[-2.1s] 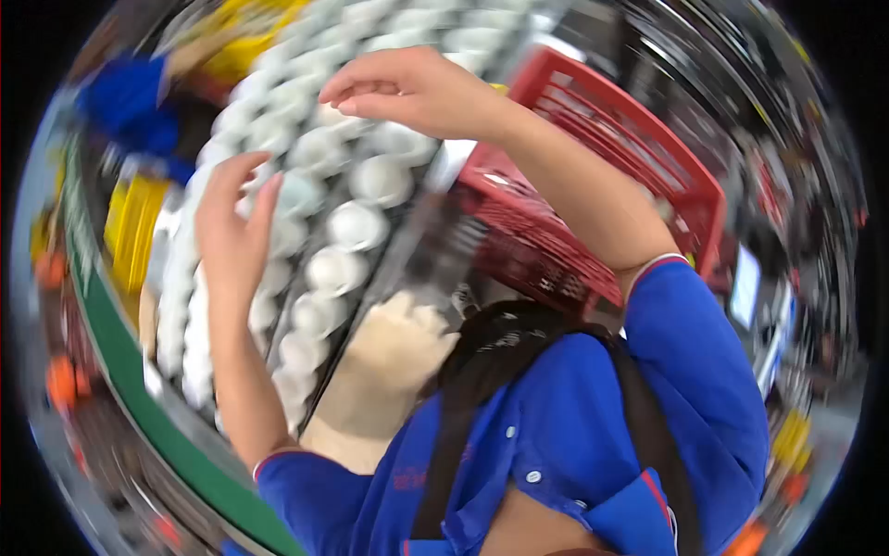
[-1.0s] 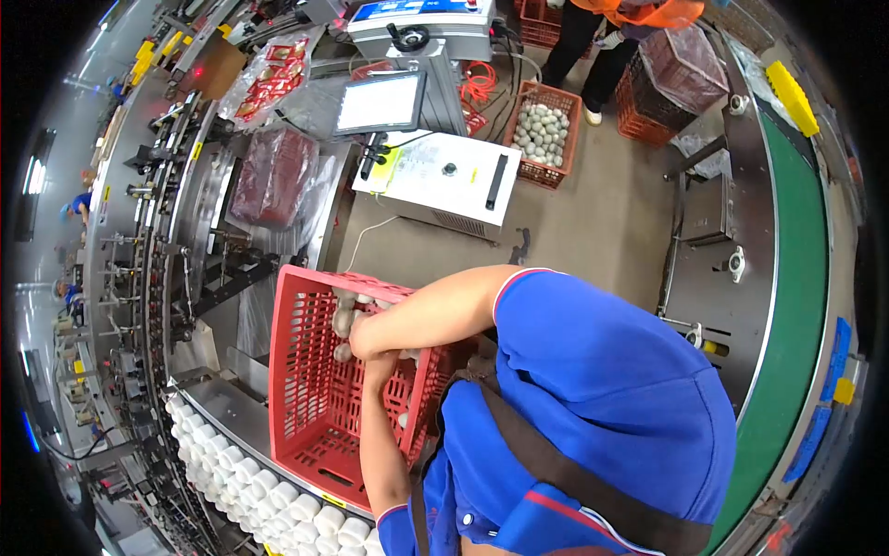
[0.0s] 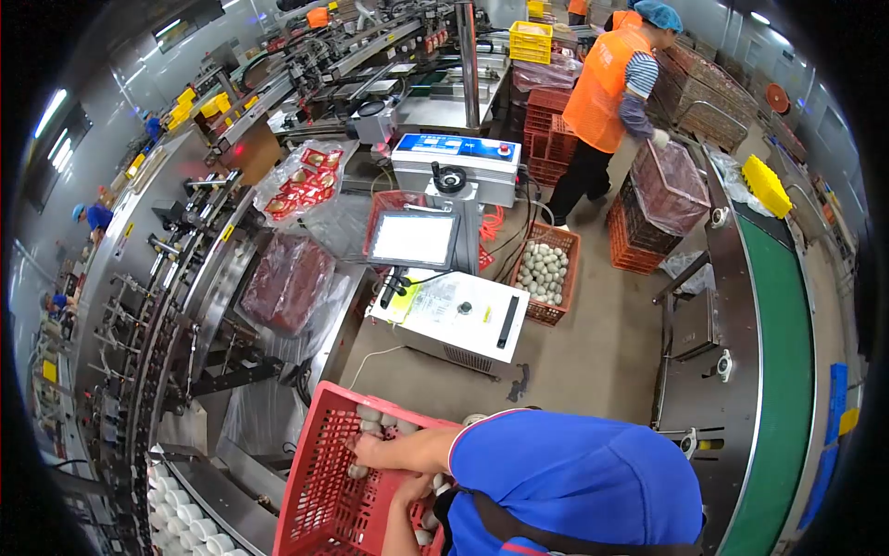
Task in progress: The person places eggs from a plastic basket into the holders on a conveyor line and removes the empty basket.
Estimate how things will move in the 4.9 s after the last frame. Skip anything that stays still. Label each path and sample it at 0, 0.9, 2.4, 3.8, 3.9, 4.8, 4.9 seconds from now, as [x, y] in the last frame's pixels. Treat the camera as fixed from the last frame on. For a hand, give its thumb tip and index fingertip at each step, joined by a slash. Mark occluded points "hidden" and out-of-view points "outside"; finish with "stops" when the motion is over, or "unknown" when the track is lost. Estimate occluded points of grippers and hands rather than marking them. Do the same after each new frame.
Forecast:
white egg: hidden [409, 486] outside hidden hidden hidden hidden
left hand: [431, 468]/[429, 467] [413, 499]/[407, 484] outside unknown
right hand: [368, 459]/[366, 457] [399, 456]/[388, 451] outside unknown

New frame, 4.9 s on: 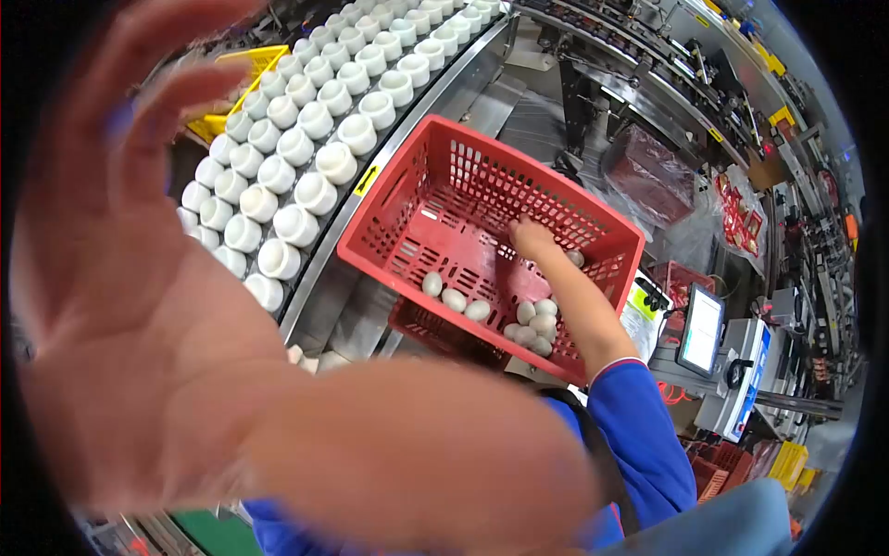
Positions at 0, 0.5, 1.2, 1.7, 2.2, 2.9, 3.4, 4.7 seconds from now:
white egg: hidden hidden hidden [488, 202] [191, 407] [208, 414] [208, 414] hidden
grey-green egg: hidden hidden hidden [466, 219] [337, 320] [201, 444] [217, 405] hidden
pale green egg: hidden hidden hidden [521, 206] [211, 352] [211, 393] [211, 393] hidden
left hand: [437, 279]/[336, 55] [452, 285]/[445, 270] [467, 308]/[456, 303] [490, 209]/[488, 207] [207, 410]/[188, 397] [180, 440]/[191, 435] [220, 429]/[200, 419] [227, 498]/[159, 468]
right hand: [519, 234]/[514, 227] [499, 269]/[500, 260] [480, 307]/[478, 304] [533, 225]/[516, 201] [227, 358]/[203, 341] [176, 387]/[175, 377] [206, 363]/[198, 356] [504, 271]/[496, 260]

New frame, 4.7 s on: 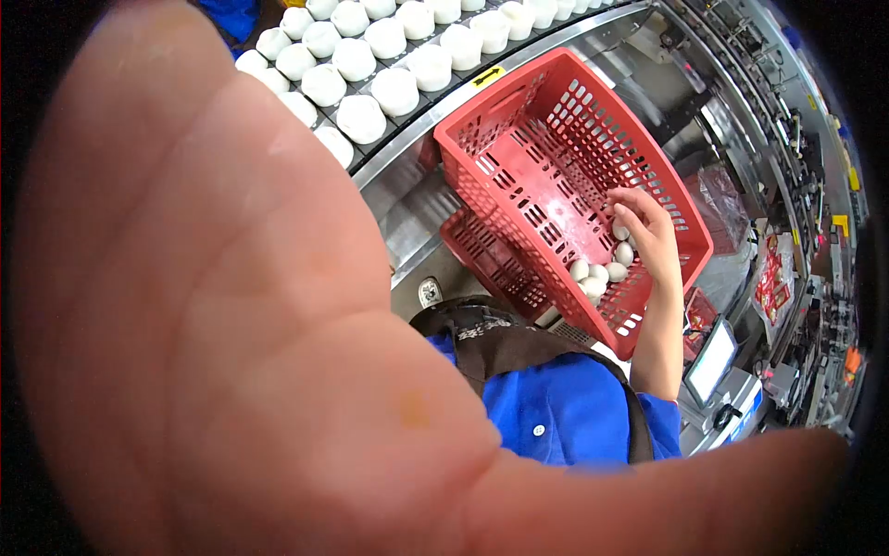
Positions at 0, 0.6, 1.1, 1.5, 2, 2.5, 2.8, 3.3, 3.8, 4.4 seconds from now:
cream egg: hidden hidden hidden hidden hidden hidden hidden [581, 210] [251, 262] [223, 268]
pale blue egg: hidden hidden hidden hidden hidden hidden hidden [544, 220] [264, 300] hidden
pale green egg: hidden hidden hidden hidden hidden hidden hidden hidden [598, 213] [219, 247]
left hand: [333, 386]/[121, 208] [402, 435]/[107, 282] unknown
right hand: [617, 209]/[610, 196] [604, 204]/[599, 191] [632, 211]/[630, 197] [635, 223]/[632, 219] [608, 220]/[605, 215] [588, 217]/[582, 210] [596, 241]/[593, 233] [585, 270]/[583, 264] [601, 225]/[597, 206] [234, 252]/[209, 233]

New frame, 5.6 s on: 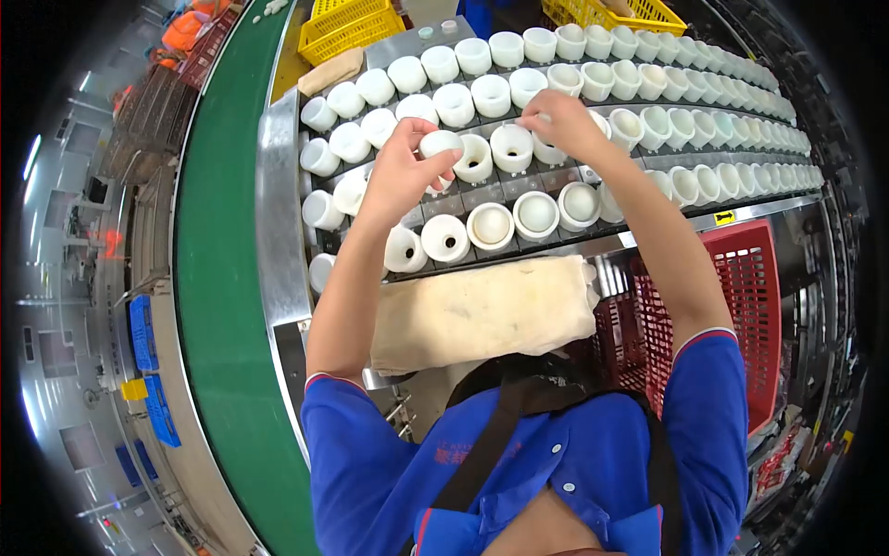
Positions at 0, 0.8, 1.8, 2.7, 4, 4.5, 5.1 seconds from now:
white egg: hidden [767, 323] [645, 298] [673, 330] [505, 202] hidden hidden
left hand: [458, 154]/[438, 134] [760, 242]/[768, 216] [652, 305]/[655, 299] [680, 338]/[678, 334] [530, 168]/[525, 167] [505, 139]/[497, 111] [537, 117]/[535, 96]
right hand: [523, 114]/[532, 108] [753, 373]/[755, 367] [738, 356]/[737, 348] [694, 397]/[694, 393] [550, 97]/[559, 91] [677, 153]/[671, 144] [687, 415]/[692, 403]

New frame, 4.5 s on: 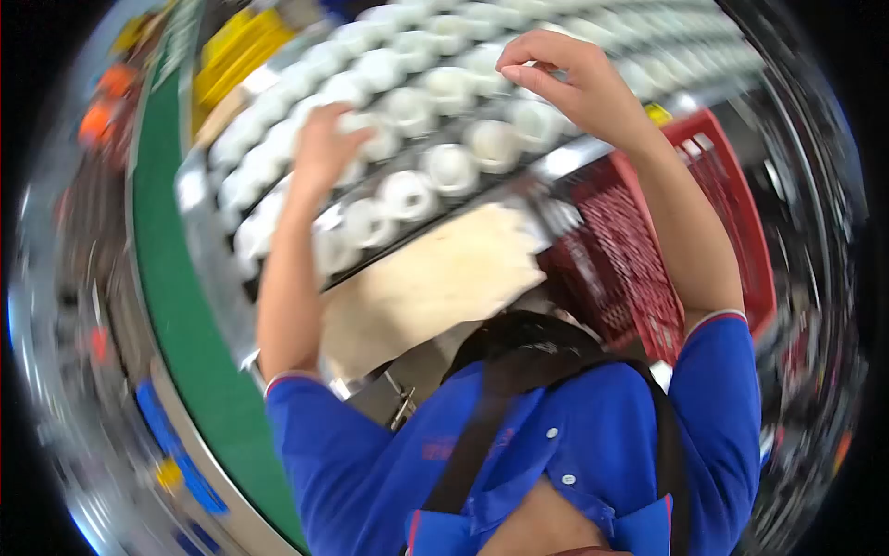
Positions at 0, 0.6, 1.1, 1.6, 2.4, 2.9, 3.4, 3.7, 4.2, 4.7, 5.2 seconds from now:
red plastic basket: [681, 236] [681, 236] [681, 236] [681, 236] [681, 236] [681, 236] [681, 236] [681, 236] [681, 236] [675, 258] [676, 363]
pale green egg: hidden [670, 336] [670, 336] [655, 329] [783, 276] [518, 119] [470, 156] [470, 156] hidden hidden hidden
off-white egg: hidden [654, 315] [654, 315] [654, 315] [684, 320] [428, 186] [436, 169] [439, 179] hidden hidden hidden
pale egg: hidden [675, 328] [673, 332] [704, 324] [772, 305] [541, 130] [414, 87] [381, 117] hidden hidden hidden
left hand: [362, 131]/[348, 107] [394, 95]/[389, 75] [707, 205]/[717, 190] [704, 276]/[704, 261] [681, 329]/[678, 313] [444, 211]/[431, 173] [442, 184]/[425, 150] [432, 199]/[424, 161] [673, 191]/[675, 154] [661, 133]/[654, 99] [762, 247]/[748, 237]
right hand: [512, 72]/[507, 65] [674, 334]/[677, 320] [659, 342]/[660, 328] [647, 332]/[644, 329] [777, 286]/[780, 261] [521, 141]/[498, 97] [379, 97]/[397, 93] [367, 133]/[374, 116] [782, 320]/[792, 313] [728, 364]/[744, 358] [660, 488]/[679, 490]

